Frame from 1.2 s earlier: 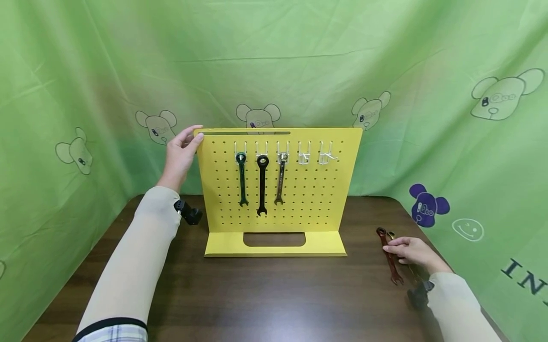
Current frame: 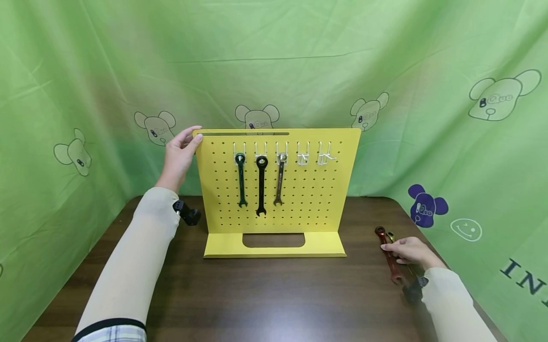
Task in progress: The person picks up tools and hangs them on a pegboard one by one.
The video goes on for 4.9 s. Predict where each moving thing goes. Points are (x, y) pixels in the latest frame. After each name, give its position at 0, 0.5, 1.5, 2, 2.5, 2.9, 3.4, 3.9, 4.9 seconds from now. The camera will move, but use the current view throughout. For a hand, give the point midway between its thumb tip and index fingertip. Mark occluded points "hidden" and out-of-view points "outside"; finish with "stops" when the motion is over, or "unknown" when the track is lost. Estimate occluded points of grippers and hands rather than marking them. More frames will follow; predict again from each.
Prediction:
red combination wrench: (389, 256) (391, 255) (391, 247) (376, 235) (346, 216) (325, 202) (314, 193) (309, 190) (300, 183)
right hand: (403, 251) (401, 251) (399, 241) (385, 226) (357, 210) (336, 197) (325, 186) (322, 186) (319, 182)

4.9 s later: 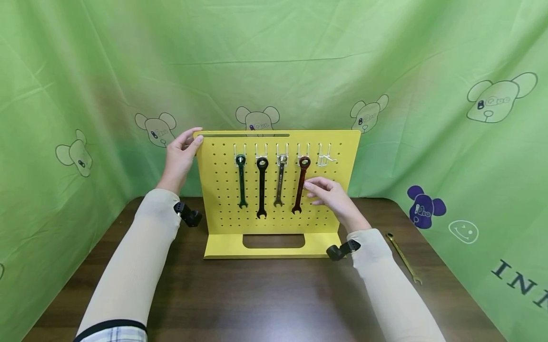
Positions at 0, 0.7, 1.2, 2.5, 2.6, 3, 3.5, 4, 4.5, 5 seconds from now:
right hand: (319, 184) (328, 193) (357, 202) (411, 240) (412, 243) (416, 250) stops

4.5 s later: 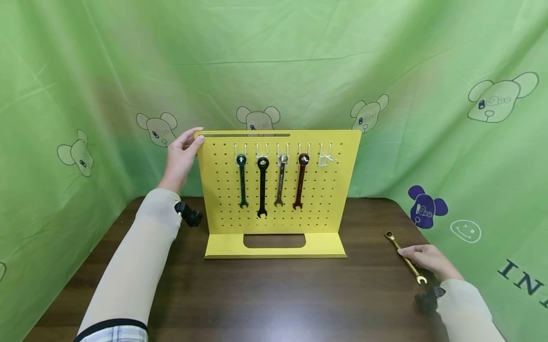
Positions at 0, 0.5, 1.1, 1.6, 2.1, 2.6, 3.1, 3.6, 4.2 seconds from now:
gold combination wrench: (405, 257) (405, 257) (400, 249) (384, 227) (367, 204) (353, 191) (342, 188) (333, 186) hidden
right hand: (415, 252) (416, 253) (410, 245) (393, 223) (379, 201) (364, 187) (354, 185) (346, 185) unknown

